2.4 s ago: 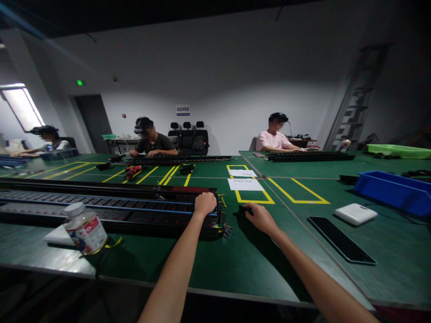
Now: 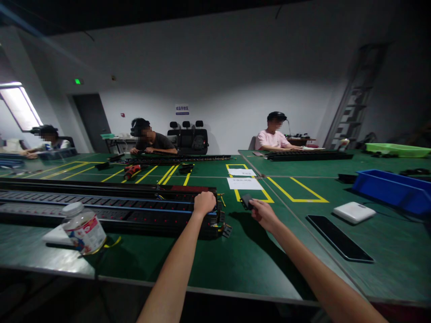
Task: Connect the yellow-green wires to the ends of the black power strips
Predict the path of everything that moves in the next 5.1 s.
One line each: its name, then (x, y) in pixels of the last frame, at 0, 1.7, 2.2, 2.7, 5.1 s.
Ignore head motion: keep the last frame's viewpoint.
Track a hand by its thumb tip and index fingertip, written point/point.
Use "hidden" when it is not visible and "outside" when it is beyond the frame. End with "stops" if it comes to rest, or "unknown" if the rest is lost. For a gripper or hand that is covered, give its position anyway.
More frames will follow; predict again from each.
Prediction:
left hand: (211, 196)/(211, 200) (223, 196)/(214, 198) (217, 198)/(214, 199) stops

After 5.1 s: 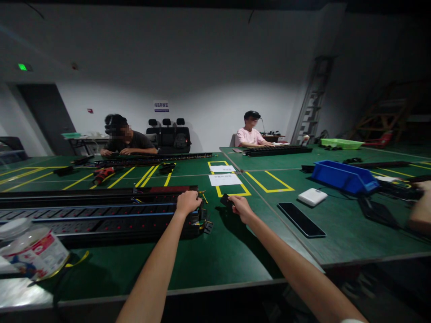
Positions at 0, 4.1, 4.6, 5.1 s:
black socket module: (227, 202) hidden (219, 199) (210, 196)

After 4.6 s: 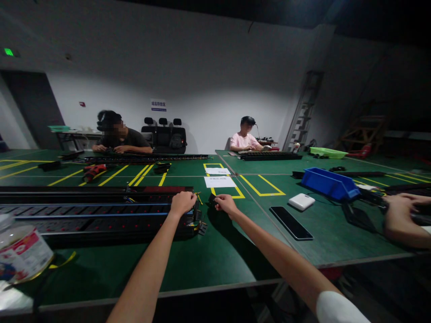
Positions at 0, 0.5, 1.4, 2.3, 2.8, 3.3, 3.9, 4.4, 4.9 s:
black socket module: (213, 201) (205, 197) (202, 197) (200, 194) stops
left hand: (194, 195)/(192, 201) (193, 194)/(191, 200) (192, 194)/(191, 200) (193, 194)/(191, 199) (193, 194)/(191, 200) (189, 188)/(192, 196) (189, 229)/(182, 247) (190, 247)/(184, 267) (191, 248)/(185, 268)
right hand: (214, 200)/(213, 202) (205, 192)/(203, 193) (203, 190)/(200, 190) (196, 195)/(197, 191) (198, 195)/(198, 194) (198, 196)/(197, 197) stops

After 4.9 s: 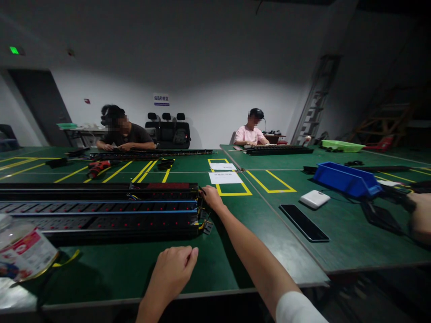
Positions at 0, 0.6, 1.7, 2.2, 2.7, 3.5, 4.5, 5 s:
black socket module: (207, 227) (207, 227) (207, 227) (210, 225) (212, 222) hidden (242, 220) (242, 220)
right hand: (202, 191)/(201, 194) (204, 184)/(204, 187) (196, 198)/(197, 192) (200, 201)/(203, 203) (208, 225)/(207, 219) unknown

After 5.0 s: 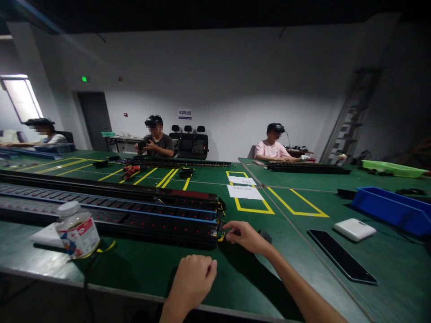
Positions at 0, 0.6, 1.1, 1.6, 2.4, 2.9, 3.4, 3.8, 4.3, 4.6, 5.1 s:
black socket module: hidden hidden hidden hidden (241, 223) (251, 220) (251, 223) (252, 223) (254, 218) (256, 221) (256, 221)
right hand: (228, 237)/(222, 231) (223, 232)/(224, 235) (220, 230)/(221, 235) (229, 218)/(229, 224) (242, 215)/(242, 218) (254, 219)/(256, 216) (255, 220)/(257, 217) (253, 221)/(258, 221) (251, 210)/(253, 209) (219, 214)/(220, 214) (212, 216)/(214, 217)

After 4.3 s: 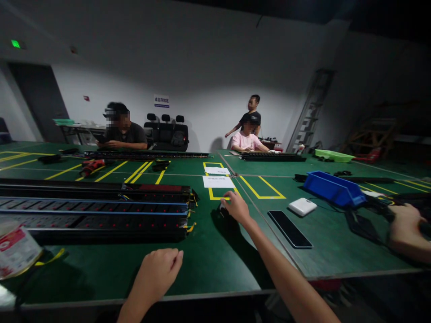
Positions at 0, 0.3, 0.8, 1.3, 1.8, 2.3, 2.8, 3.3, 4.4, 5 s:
short yellow-green wire: hidden (189, 206) (191, 204) (193, 202) (203, 211) (212, 220) stops
right hand: (221, 201)/(223, 199) (189, 207)/(191, 207) (182, 210)/(185, 210) (196, 199)/(199, 204) (212, 220)/(213, 221) (191, 203)/(189, 198) (208, 203)/(205, 200) (226, 201)/(225, 197) (219, 205)/(224, 201) (220, 205)/(224, 201)

